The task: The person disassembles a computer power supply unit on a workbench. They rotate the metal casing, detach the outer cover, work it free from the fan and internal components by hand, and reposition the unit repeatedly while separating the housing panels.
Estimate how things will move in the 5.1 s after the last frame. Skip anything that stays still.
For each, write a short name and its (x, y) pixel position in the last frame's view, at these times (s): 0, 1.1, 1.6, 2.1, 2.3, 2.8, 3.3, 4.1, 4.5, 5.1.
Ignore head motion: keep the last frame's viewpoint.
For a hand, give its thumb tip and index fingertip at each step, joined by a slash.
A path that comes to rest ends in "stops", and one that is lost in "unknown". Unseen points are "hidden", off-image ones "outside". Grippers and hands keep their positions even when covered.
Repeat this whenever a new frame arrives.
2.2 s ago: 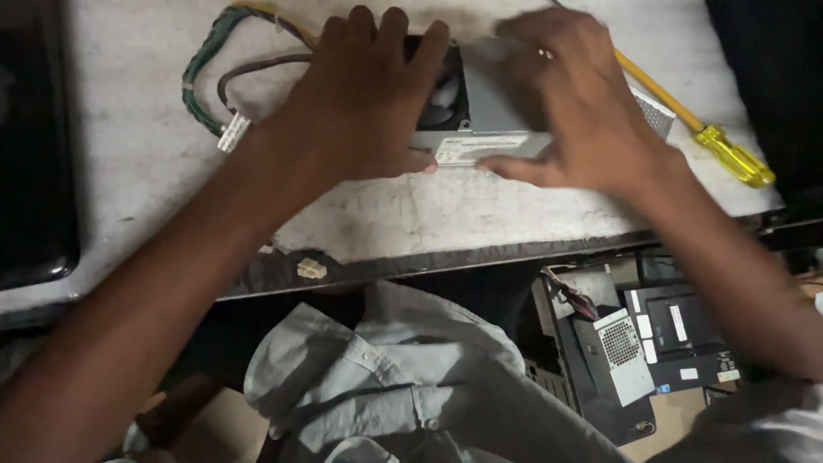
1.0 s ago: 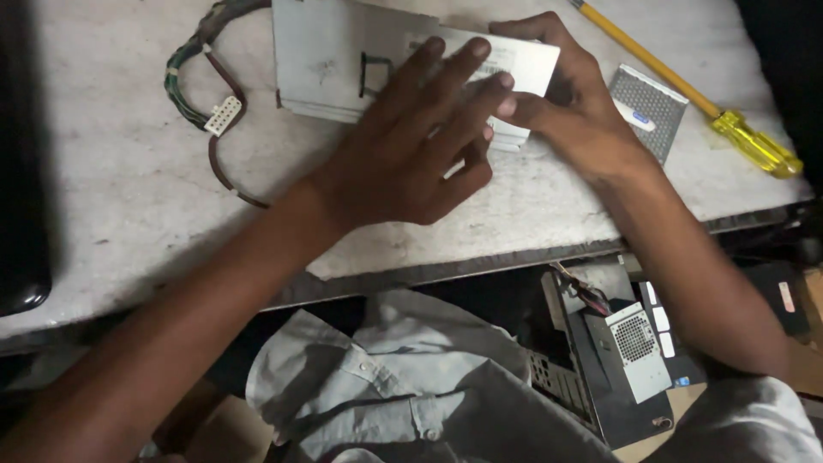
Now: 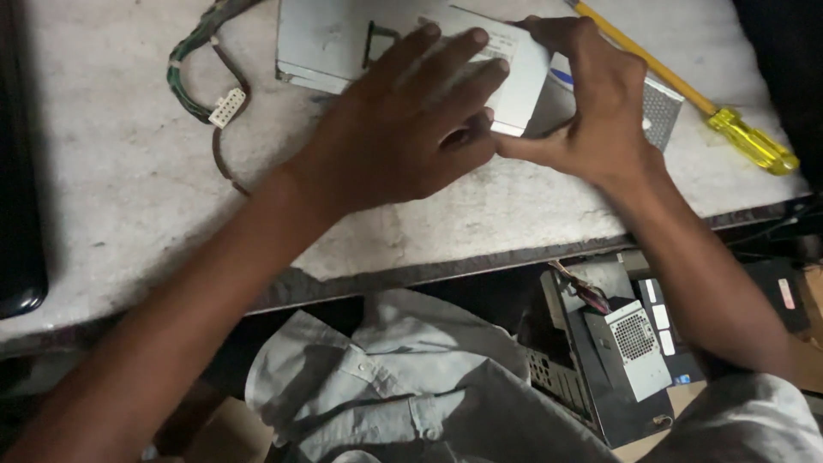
grey metal power supply unit with cables: (411, 64) (423, 75) (421, 89) (414, 107) (425, 116) (432, 101) (438, 106) (436, 95) (429, 87) (421, 84)
left hand: (463, 132)/(461, 123) (349, 132)/outside (349, 153)/outside (324, 161)/(326, 24) (331, 168)/(331, 37) (326, 143)/(313, 43) (323, 142)/(317, 39) (316, 173)/(309, 14) (304, 102)/(307, 10) (282, 84)/outside
right hand: (488, 135)/(537, 32) (512, 114)/(515, 47) (502, 144)/(509, 52) (478, 191)/(478, 75) (499, 197)/(488, 81) (540, 120)/(521, 86) (540, 120)/(526, 62) (544, 85)/(531, 51) (569, 67)/(527, 34) (553, 63)/(519, 50)

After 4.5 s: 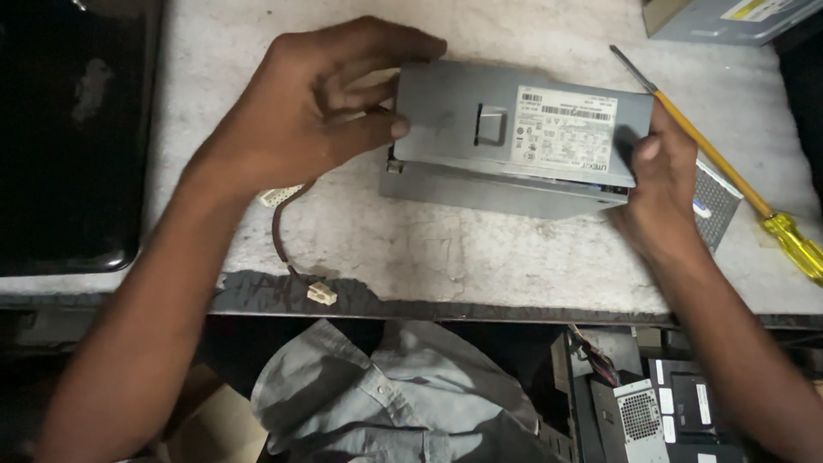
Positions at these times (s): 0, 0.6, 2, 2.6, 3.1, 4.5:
left hand: (403, 130)/(434, 54) (390, 111)/(419, 44) (410, 182)/(409, 32) (402, 179)/(401, 34) (404, 176)/(400, 40) (413, 186)/(435, 39)
right hand: (650, 149)/(604, 108) (630, 140)/(592, 120) (639, 97)/(620, 113) (663, 72)/(641, 101) (652, 79)/(632, 105) (631, 109)/(622, 108)

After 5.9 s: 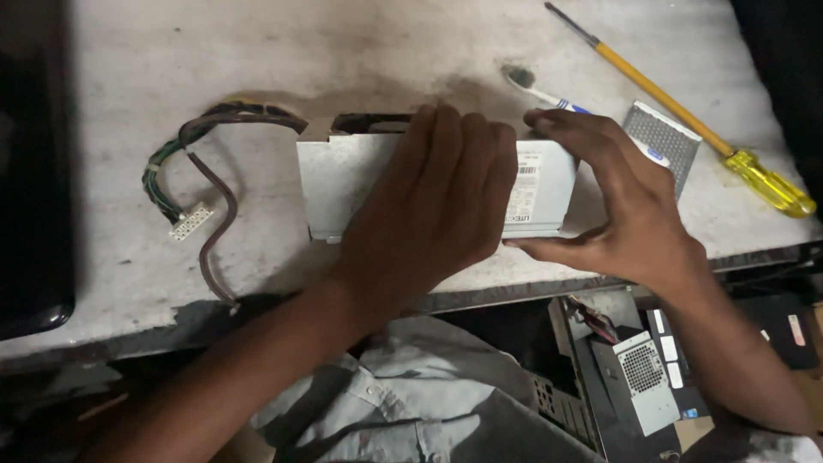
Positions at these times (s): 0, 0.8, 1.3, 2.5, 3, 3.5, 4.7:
grey metal power supply unit with cables: (437, 180) (448, 187) (453, 213) (448, 191) (444, 200) stops
left hand: (477, 162)/(474, 126) (368, 267)/(352, 152) (391, 329)/(358, 230) (336, 258)/(342, 192) (353, 303)/(335, 194) (323, 218)/(335, 187) (332, 220)/(324, 213)
right hand: (511, 244)/(540, 130) (519, 241)/(554, 149) (515, 302)/(548, 243) (515, 250)/(548, 166) (499, 263)/(543, 174) (521, 191)/(528, 162) (512, 199)/(535, 187)

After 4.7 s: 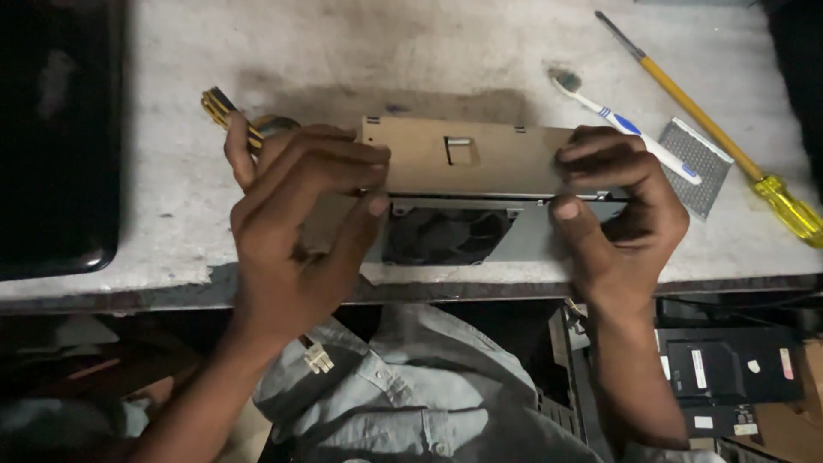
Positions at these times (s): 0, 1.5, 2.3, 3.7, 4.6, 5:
left hand: (376, 197)/(373, 188) (366, 193)/(366, 185) (358, 202)/(368, 185) (480, 245)/(496, 209) (485, 250)/(502, 217) (484, 280)/(494, 234)
right hand: (553, 196)/(576, 187) (562, 201)/(587, 195) (558, 199)/(580, 204) (554, 222)/(572, 197) (557, 236)/(572, 186) (511, 260)/(536, 232)

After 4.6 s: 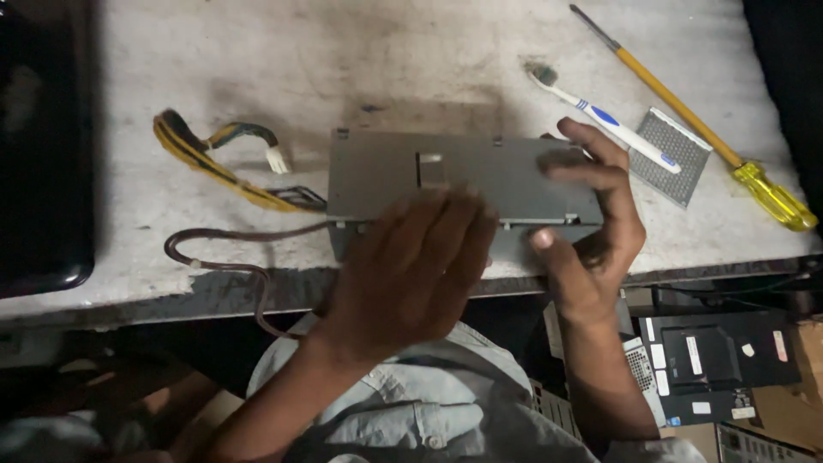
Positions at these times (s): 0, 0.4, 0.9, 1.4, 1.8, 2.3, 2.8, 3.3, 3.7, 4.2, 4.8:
left hand: (470, 247)/(484, 213) (469, 277)/(476, 231) (357, 260)/(368, 175) (363, 257)/(374, 182) (366, 249)/(373, 188) (354, 253)/(366, 193) (411, 236)/(421, 197) (488, 278)/(476, 260) (480, 266)/(475, 266) (480, 258)/(475, 266) (483, 230)/(470, 253)
right hand: (540, 230)/(552, 179) (494, 256)/(518, 227) (431, 234)/(475, 225) (420, 238)/(440, 198) (455, 247)/(486, 200) (532, 235)/(547, 168) (524, 243)/(530, 198) (522, 245)/(532, 202) (521, 249)/(533, 210) (536, 227)/(530, 187) (514, 200)/(512, 145)

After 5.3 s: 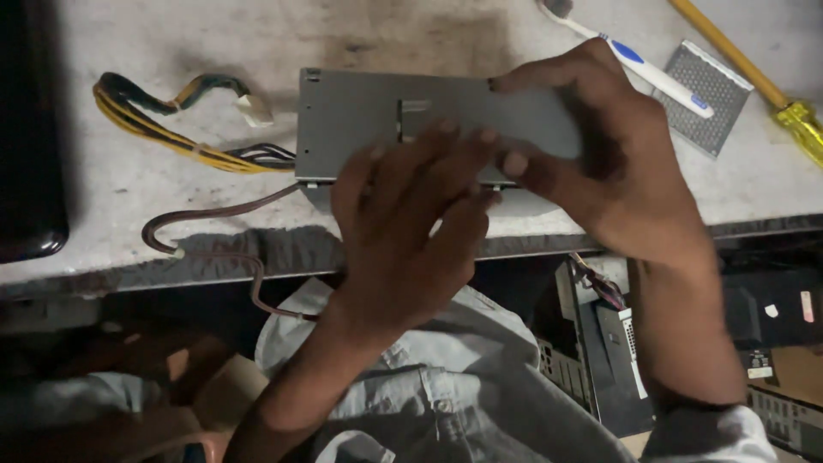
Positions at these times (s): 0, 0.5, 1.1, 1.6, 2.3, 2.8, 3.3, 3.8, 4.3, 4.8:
grey metal power supply unit with cables: (442, 139) (460, 142) (463, 144) (460, 143) (455, 138) (452, 129) (442, 123) (423, 140) (449, 134) (461, 132)
left hand: (470, 192)/(478, 204) (489, 203)/(472, 225) (495, 204)/(476, 221) (487, 210)/(473, 219) (477, 208)/(480, 180) (467, 188)/(475, 151) (474, 179)/(478, 144) (403, 159)/(413, 101) (354, 192)/(354, 110) (354, 185)/(356, 113)
right hand: (514, 164)/(514, 95) (527, 164)/(524, 95) (528, 170)/(524, 109) (527, 164)/(524, 100) (426, 92)/(434, 90) (424, 73)/(434, 79) (478, 69)/(449, 19) (490, 173)/(495, 106) (487, 181)/(498, 116) (537, 183)/(518, 118)

